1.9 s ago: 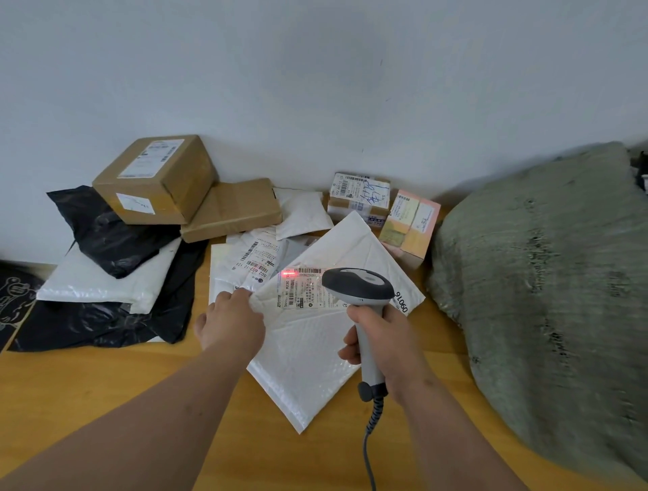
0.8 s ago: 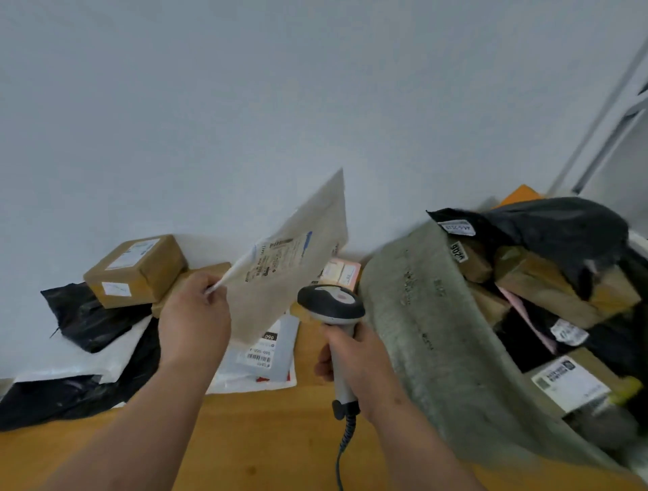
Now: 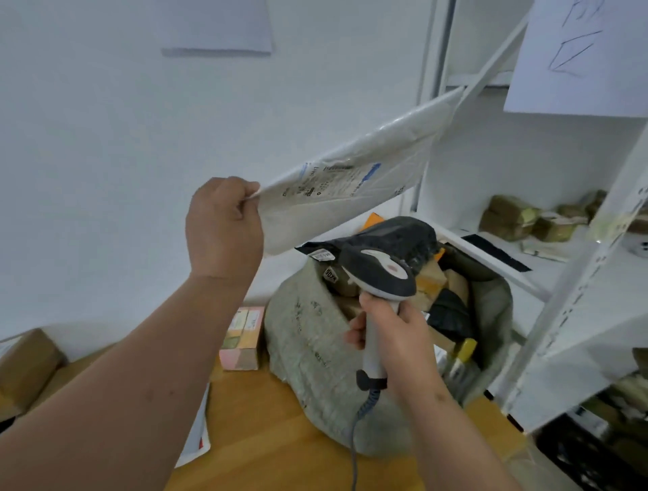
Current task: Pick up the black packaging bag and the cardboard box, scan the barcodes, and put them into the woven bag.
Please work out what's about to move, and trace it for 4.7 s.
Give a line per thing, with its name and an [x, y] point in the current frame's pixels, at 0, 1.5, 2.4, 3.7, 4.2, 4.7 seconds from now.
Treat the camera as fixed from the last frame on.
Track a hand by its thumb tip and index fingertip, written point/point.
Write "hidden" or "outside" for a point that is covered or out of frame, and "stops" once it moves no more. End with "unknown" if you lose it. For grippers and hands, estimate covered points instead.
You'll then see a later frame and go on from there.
handheld barcode scanner: [377, 292] [494, 297] [508, 227] [389, 235] [413, 236] [439, 250]
large white bubble mailer: [349, 182] [394, 250] [371, 261] [365, 265] stops
green woven sack: [370, 354] [372, 382] [386, 360] [350, 355] [358, 360] [357, 357]
left hand: [243, 200]/[252, 189] [410, 270]/[426, 249] [409, 287]/[405, 273] [291, 266]/[292, 268] [289, 252]/[289, 257] [297, 267]/[298, 269]
right hand: [361, 294]/[361, 298] [478, 293]/[482, 304] [492, 230]/[499, 230] [380, 241]/[384, 238] [401, 241]/[406, 237] [425, 252]/[423, 256]

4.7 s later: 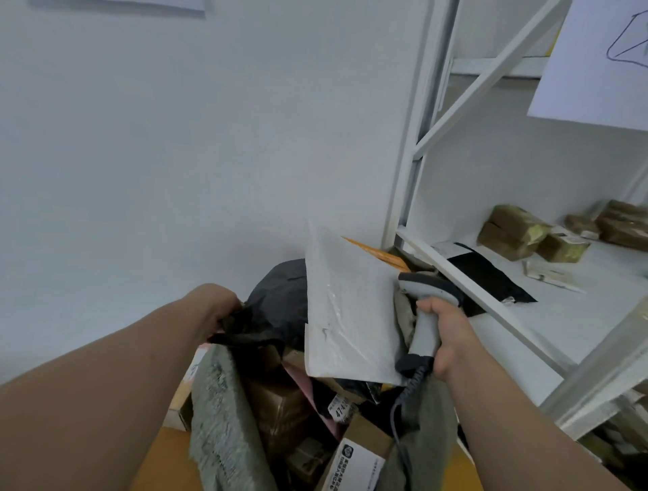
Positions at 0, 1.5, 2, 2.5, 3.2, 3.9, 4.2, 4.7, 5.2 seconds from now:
handheld barcode scanner: [427, 304] [422, 194] [382, 240] [449, 109] [425, 117] [402, 180] [389, 216] [371, 229] [369, 221]
large white bubble mailer: [351, 309] [351, 309] [351, 309] [351, 309] [351, 309] [329, 332] [345, 338] [439, 363] [439, 363]
green woven sack: [324, 405] [315, 354] [307, 368] [305, 333] [323, 331] [330, 365] [342, 376] [319, 373] [321, 373]
left hand: [239, 314]/[236, 321] [188, 244]/[196, 239] [190, 272]/[192, 276] [161, 139]/[179, 137] [206, 183]/[210, 172] [317, 313]/[346, 266] [320, 309]/[340, 274] [179, 265]/[165, 276] [223, 286]/[217, 304]
right hand: [409, 305]/[405, 311] [404, 203]/[401, 203] [366, 243]/[366, 245] [419, 123]/[430, 125] [408, 138]/[414, 139] [390, 191]/[398, 192] [376, 225]/[377, 228] [356, 237]/[364, 239] [357, 229]/[371, 232]

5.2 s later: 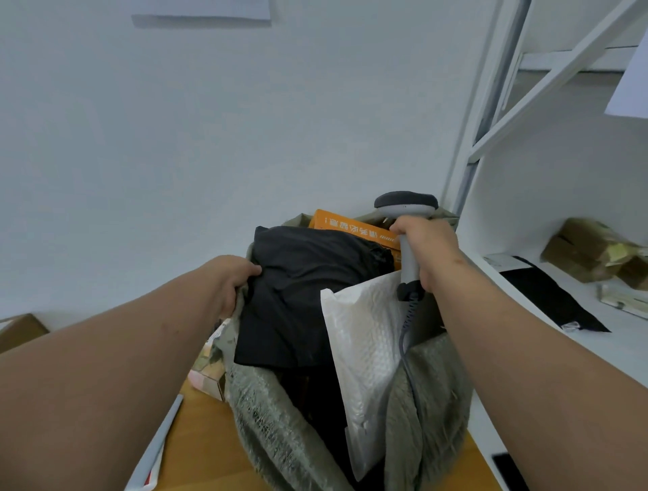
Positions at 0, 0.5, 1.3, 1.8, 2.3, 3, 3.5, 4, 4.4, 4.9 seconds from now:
handheld barcode scanner: [407, 221] [498, 109] [513, 232] [487, 278] [492, 226] [536, 155] [582, 71] [565, 108] [516, 205] [567, 246]
large white bubble mailer: [364, 354] [364, 354] [364, 354] [364, 354] [364, 354] [364, 354] [364, 354] [364, 354] [364, 354] [436, 328]
green woven sack: [344, 364] [361, 334] [373, 363] [372, 368] [371, 364] [377, 345] [374, 313] [371, 319] [376, 364] [377, 369]
left hand: [263, 271]/[257, 287] [314, 187]/[322, 186] [278, 289]/[279, 304] [301, 308]/[300, 324] [274, 268]/[264, 291] [318, 249]/[328, 248] [256, 99]/[267, 88] [252, 133]/[269, 137] [365, 247]/[328, 218] [448, 405]/[417, 339]
right hand: [394, 228]/[407, 232] [470, 128]/[485, 127] [490, 233]/[493, 243] [470, 282]/[464, 289] [476, 233]/[473, 232] [518, 162]/[513, 164] [549, 95]/[571, 95] [531, 139]/[531, 140] [499, 215]/[503, 221] [541, 258]/[557, 269]

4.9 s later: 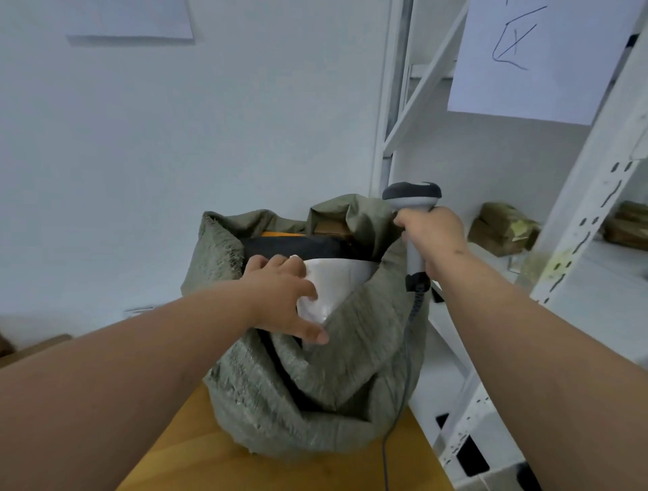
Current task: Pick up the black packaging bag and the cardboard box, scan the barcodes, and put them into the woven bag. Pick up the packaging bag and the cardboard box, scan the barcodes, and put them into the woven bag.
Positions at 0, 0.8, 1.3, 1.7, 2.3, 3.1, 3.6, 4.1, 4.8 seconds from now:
handheld barcode scanner: [413, 208] [248, 253] [67, 368] [73, 386] [108, 405] [67, 417] [39, 431] [14, 451] [50, 392]
large white bubble mailer: [334, 283] [323, 296] stops
green woven sack: [309, 334] [348, 325] stops
small gray mailer bag: [119, 362] [119, 362] [119, 362] [119, 362] [27, 401] [0, 382] outside outside [71, 307]
left hand: [330, 333]/[320, 293] [179, 302]/[181, 281] outside outside [32, 434]/[23, 424] outside outside outside outside
right hand: [399, 219]/[407, 225] [235, 269]/[233, 271] [47, 391]/[56, 387] [58, 400]/[56, 409] [89, 416]/[96, 419] [53, 426]/[48, 434] [20, 443]/[20, 451] outside [24, 403]/[35, 406]

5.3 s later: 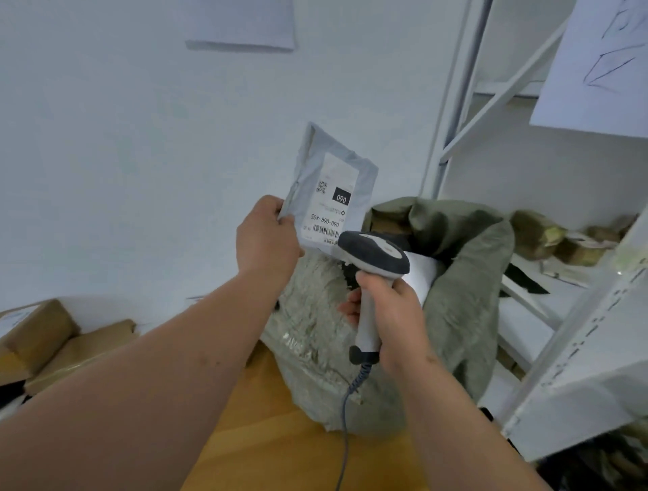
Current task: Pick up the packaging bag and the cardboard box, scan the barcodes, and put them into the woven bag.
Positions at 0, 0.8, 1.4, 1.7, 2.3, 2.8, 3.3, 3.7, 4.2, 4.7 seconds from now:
handheld barcode scanner: [372, 273] [343, 289] [193, 358] [147, 377] [213, 334] [231, 332] [225, 345] [197, 371] [164, 381] [180, 381]
small gray mailer bag: [330, 194] [346, 219] stops
small pink and yellow box: [241, 330] [241, 330] [241, 330] [241, 330] [241, 330] [242, 321] [224, 345] [183, 354] [134, 376] [152, 358]
left hand: [280, 216]/[290, 215] [287, 251]/[286, 236] [110, 369]/[112, 356] [56, 403]/[60, 393] [150, 346]/[153, 342] [213, 332]/[219, 328] [200, 339]/[205, 341] [156, 369]/[144, 360] [104, 414]/[67, 377] [120, 391]/[98, 345]
right hand: [356, 274]/[354, 279] [327, 296]/[328, 300] [177, 367]/[176, 376] [129, 383]/[135, 386] [197, 331]/[206, 329] [220, 332]/[226, 329] [214, 349]/[216, 344] [180, 374]/[187, 367] [148, 384]/[151, 383] [173, 393]/[169, 395]

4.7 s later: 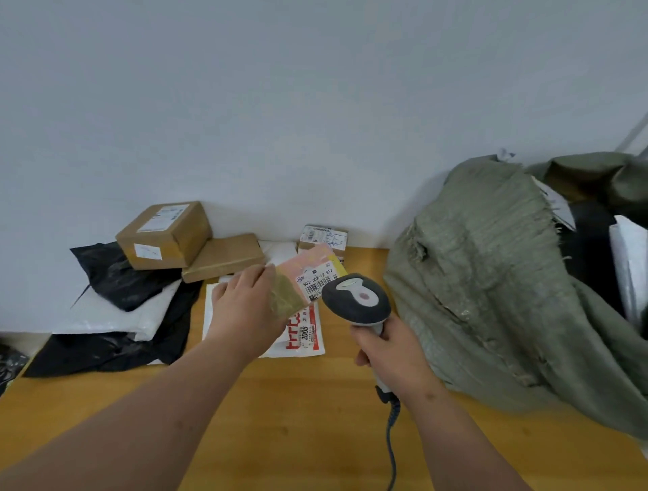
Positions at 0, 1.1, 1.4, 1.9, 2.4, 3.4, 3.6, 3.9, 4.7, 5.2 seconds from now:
handheld barcode scanner: [362, 316] [429, 304] [510, 290] outside outside outside [617, 253] [400, 310] [253, 257] [193, 216]
small gray mailer bag: [549, 200] [549, 200] [549, 200] [549, 200] [549, 200] [577, 183] [563, 195] [563, 195] hidden hidden
small pink and yellow box: [306, 280] [362, 250] [430, 195] outside [633, 203] [633, 207] [633, 207] [633, 207] hidden hidden
left hand: [290, 306]/[270, 258] [348, 293]/[334, 249] [416, 245]/[406, 192] outside outside/[647, 193] [587, 210]/[597, 193] [494, 227]/[498, 201] [308, 298]/[313, 276] [178, 280]/[167, 257] [138, 240]/[124, 232]
right hand: [353, 325]/[353, 326] [416, 317]/[414, 316] [492, 298]/[491, 304] outside outside outside [595, 250]/[587, 261] [378, 314]/[382, 319] [240, 262]/[245, 262] [182, 220]/[186, 218]

